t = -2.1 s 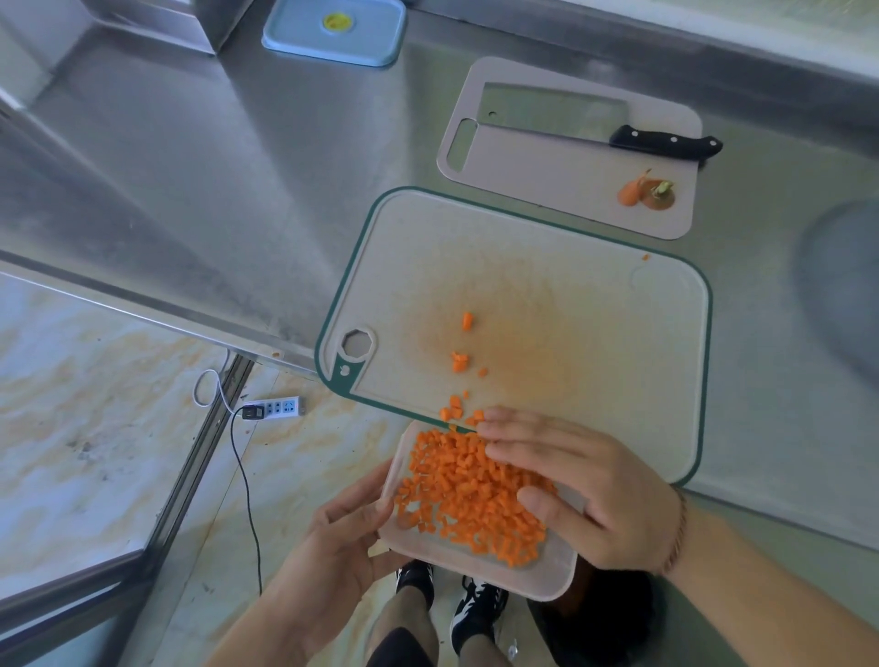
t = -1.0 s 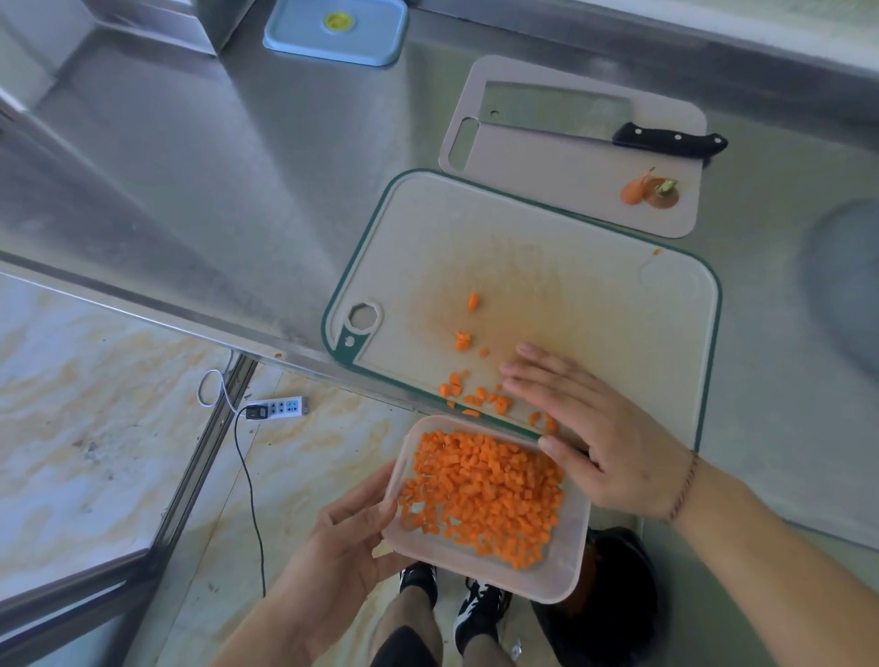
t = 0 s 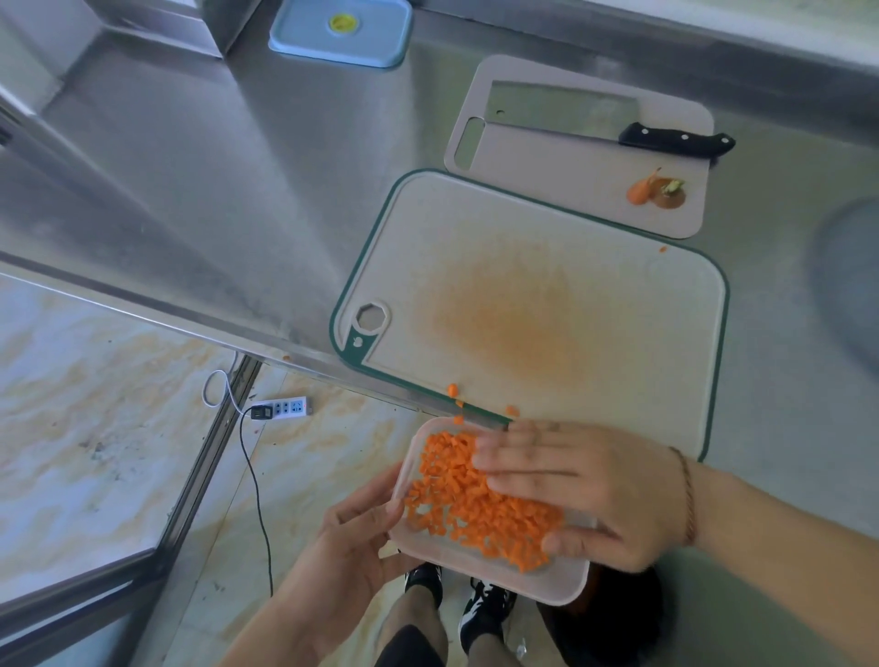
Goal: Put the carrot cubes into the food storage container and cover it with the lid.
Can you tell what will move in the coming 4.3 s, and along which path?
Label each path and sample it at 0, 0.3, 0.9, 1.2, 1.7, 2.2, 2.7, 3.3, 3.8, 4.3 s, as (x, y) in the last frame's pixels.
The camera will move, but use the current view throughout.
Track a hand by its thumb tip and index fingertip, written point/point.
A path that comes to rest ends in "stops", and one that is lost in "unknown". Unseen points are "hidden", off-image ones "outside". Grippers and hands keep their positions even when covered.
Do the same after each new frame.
pink food storage container: (494, 510) (495, 509) (491, 507) (491, 507) (496, 508) (498, 509) (495, 505) (495, 529) (460, 380) (334, 213)
diced carrot cubes: (481, 501) (486, 500) (486, 494) (486, 495) (492, 495) (491, 495) (485, 491) (497, 521) (469, 381) (332, 217)
left hand: (422, 516)/(432, 467) (419, 513)/(430, 466) (422, 517)/(429, 464) (424, 512)/(435, 463) (442, 525)/(446, 468) (446, 537)/(449, 471) (443, 523)/(444, 468) (463, 572)/(458, 525) (403, 429)/(392, 379) (180, 117)/(205, 144)
right hand: (527, 523)/(484, 462) (475, 439)/(451, 364) (544, 454)/(528, 388) (548, 512)/(528, 429) (584, 422)/(555, 380) (575, 446)/(530, 440) (555, 457)/(513, 443) (607, 596)/(637, 603) (653, 425)/(676, 479) (365, 149)/(370, 182)

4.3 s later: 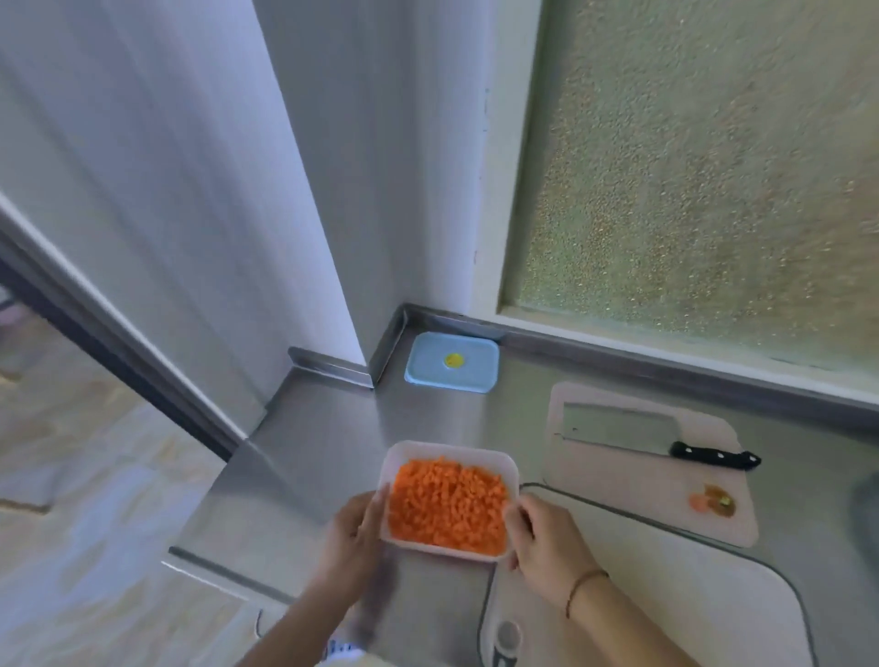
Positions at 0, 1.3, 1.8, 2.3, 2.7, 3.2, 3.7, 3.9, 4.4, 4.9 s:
pink food storage container: (448, 501) (439, 476) (439, 476) hidden hidden hidden hidden hidden hidden hidden
blue lid with yellow valve: (453, 362) (453, 366) (438, 413) (437, 448) (438, 443) (439, 446) (437, 443) stops
diced carrot cubes: (448, 506) (437, 478) (437, 478) hidden hidden hidden hidden hidden hidden hidden
left hand: (384, 487)/(403, 511) (410, 377)/(406, 387) (377, 418)/(382, 396) (373, 454)/(378, 446) (375, 437)/(377, 445) (396, 392)/(396, 408) (380, 437)/(379, 433) (379, 457)/(382, 442) (406, 448)/(381, 392) (413, 469)/(410, 383)
right hand: (505, 505)/(514, 537) (487, 365)/(522, 358) (483, 441)/(493, 401) (480, 485)/(476, 478) (488, 462)/(489, 472) (495, 407)/(501, 440) (501, 452)/(498, 507) (485, 482)/(476, 518) (470, 447)/(501, 440) (454, 462)/(491, 405)

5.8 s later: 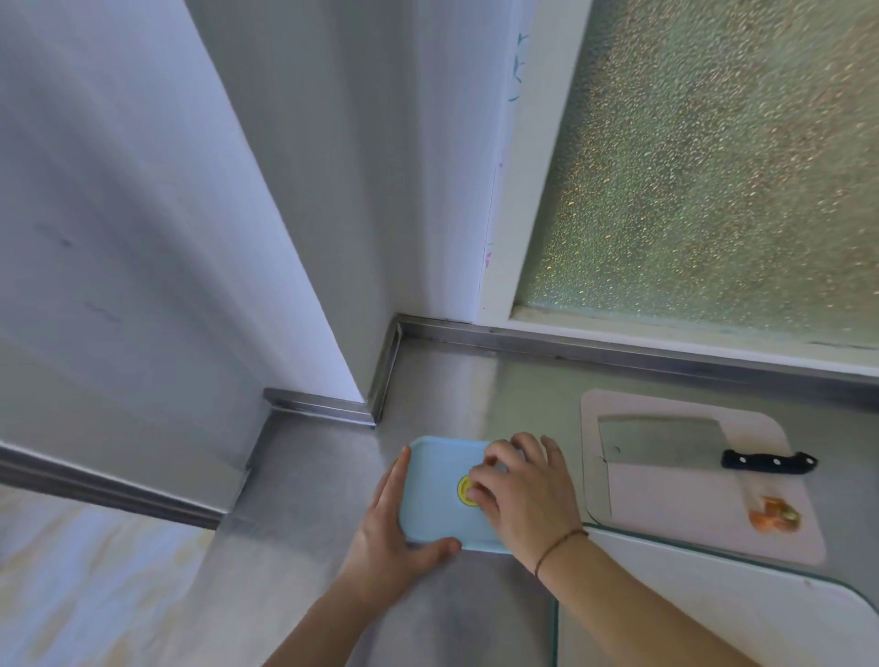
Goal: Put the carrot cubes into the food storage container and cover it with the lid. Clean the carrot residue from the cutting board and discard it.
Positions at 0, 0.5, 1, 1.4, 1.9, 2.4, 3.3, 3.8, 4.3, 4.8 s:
pink food storage container: hidden hidden (457, 437) (445, 395) (453, 389) stops
blue lid with yellow valve: (467, 492) (467, 485) (459, 391) (451, 355) stops
cleaver with black handle: (688, 447) (688, 447) (688, 447) (688, 447) (688, 447) (692, 445) outside outside outside outside
left hand: (460, 545)/(410, 452) (461, 529)/(400, 442) (448, 437)/(432, 407) (445, 397)/(430, 386) (516, 493)/(495, 457) (636, 659)/(615, 623) (877, 658)/(798, 562) outside outside outside
right hand: (476, 497)/(484, 496) (484, 506)/(478, 482) (455, 419)/(472, 387) (460, 400)/(460, 355) (773, 477)/(756, 452) (746, 462)/(734, 441) outside outside outside outside

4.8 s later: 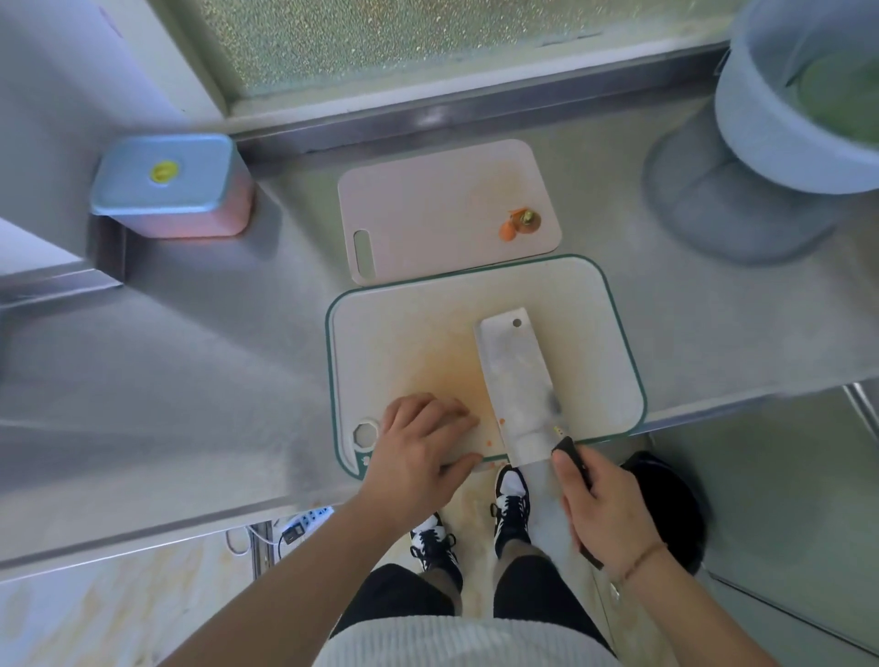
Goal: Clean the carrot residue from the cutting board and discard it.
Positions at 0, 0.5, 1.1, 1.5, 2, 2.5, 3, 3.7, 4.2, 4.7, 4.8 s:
cleaver with black handle: (525, 399) (508, 397) (511, 395) (512, 394) (520, 391) (522, 389) (533, 387) (535, 375) (516, 379) (574, 335) (595, 293)
left hand: (476, 449)/(471, 420) (486, 419)/(480, 418) (478, 431)/(478, 431) (474, 437)/(476, 435) (499, 451)/(492, 451) (498, 459)/(495, 457) (498, 452)/(495, 451) (487, 434)/(488, 432) (498, 430)/(494, 434) (472, 338)/(482, 330) (485, 292)/(488, 273)
right hand: (554, 450)/(568, 488) (536, 448)/(544, 484) (539, 447)/(543, 477) (537, 449)/(542, 479) (548, 442)/(555, 472) (550, 447)/(553, 473) (563, 442)/(570, 477) (560, 435)/(568, 463) (542, 442)/(548, 470) (586, 391)/(584, 437) (606, 343)/(606, 392)

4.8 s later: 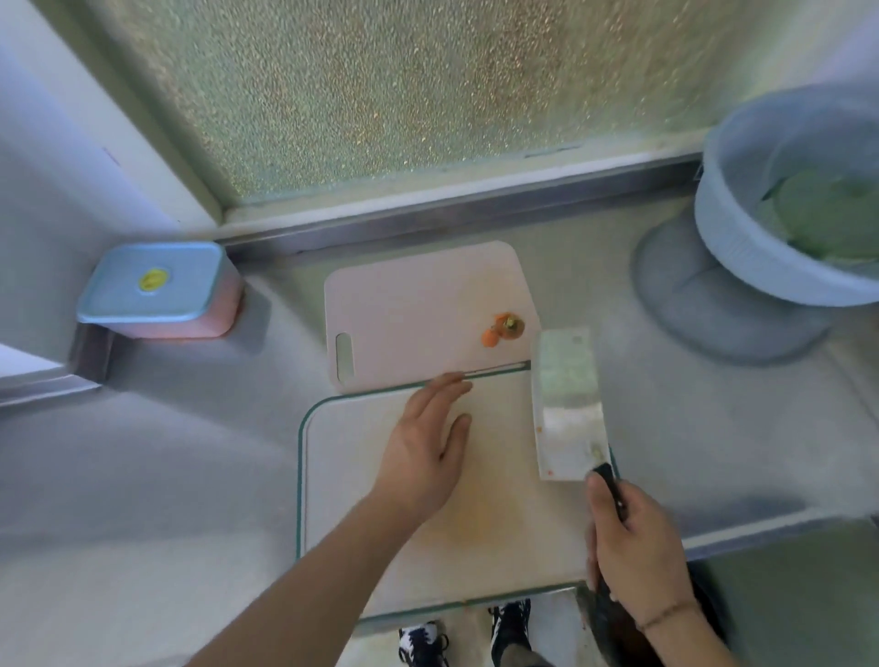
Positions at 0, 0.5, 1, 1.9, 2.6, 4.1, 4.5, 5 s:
cleaver with black handle: (574, 422) (561, 307) (541, 296) (515, 290) (726, 536) outside outside outside
carrot end scraps: (504, 329) (504, 329) (504, 329) (518, 302) hidden hidden hidden hidden
left hand: (461, 412)/(466, 387) (511, 339)/(475, 293) (517, 331)/(474, 281) (518, 308)/(493, 279) (770, 662)/(798, 626) outside outside/(728, 657) outside
right hand: (589, 476)/(592, 526) (593, 341)/(611, 375) (574, 319)/(594, 345) (550, 314)/(575, 341) outside outside outside outside

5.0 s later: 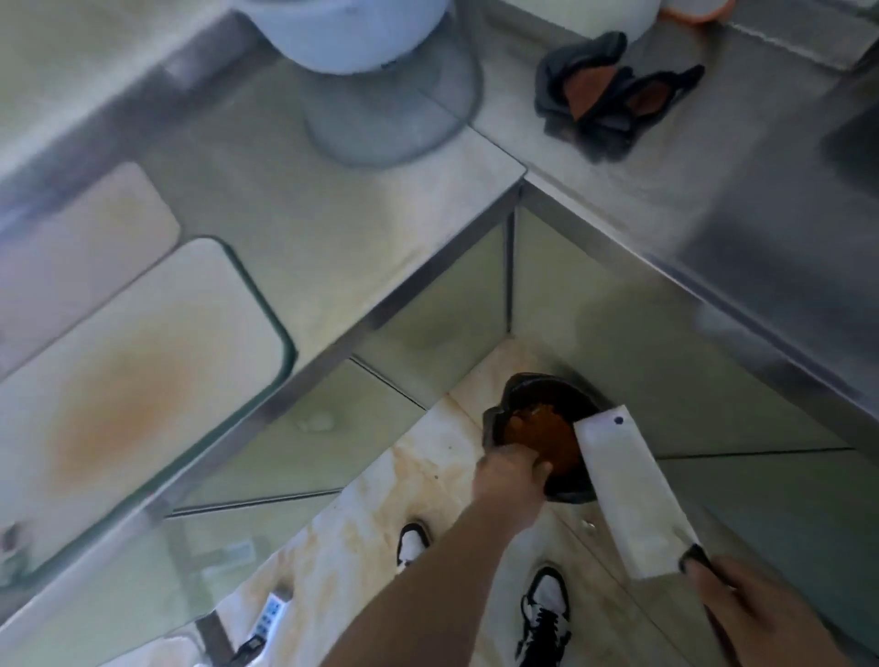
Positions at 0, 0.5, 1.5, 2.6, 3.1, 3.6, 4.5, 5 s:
white cutting board with green rim: (117, 406) (117, 406) (161, 368) (193, 362) stops
cleaver with black handle: (646, 509) (218, 411) (184, 223) (150, 365) (204, 381) (592, 469) (617, 493) hidden
left hand: (545, 456)/(537, 461) (81, 548)/(97, 527) (52, 527)/(39, 473) (140, 491)/(143, 484) (188, 406)/(191, 403) (577, 467)/(609, 455) (585, 482)/(574, 440) (537, 425)/(546, 371)
right hand: (674, 569)/(689, 610) (221, 523)/(338, 507) (224, 266)/(238, 297) (201, 400)/(217, 436) (263, 419)/(279, 463) (633, 508)/(629, 554) (651, 523)/(662, 564) unknown

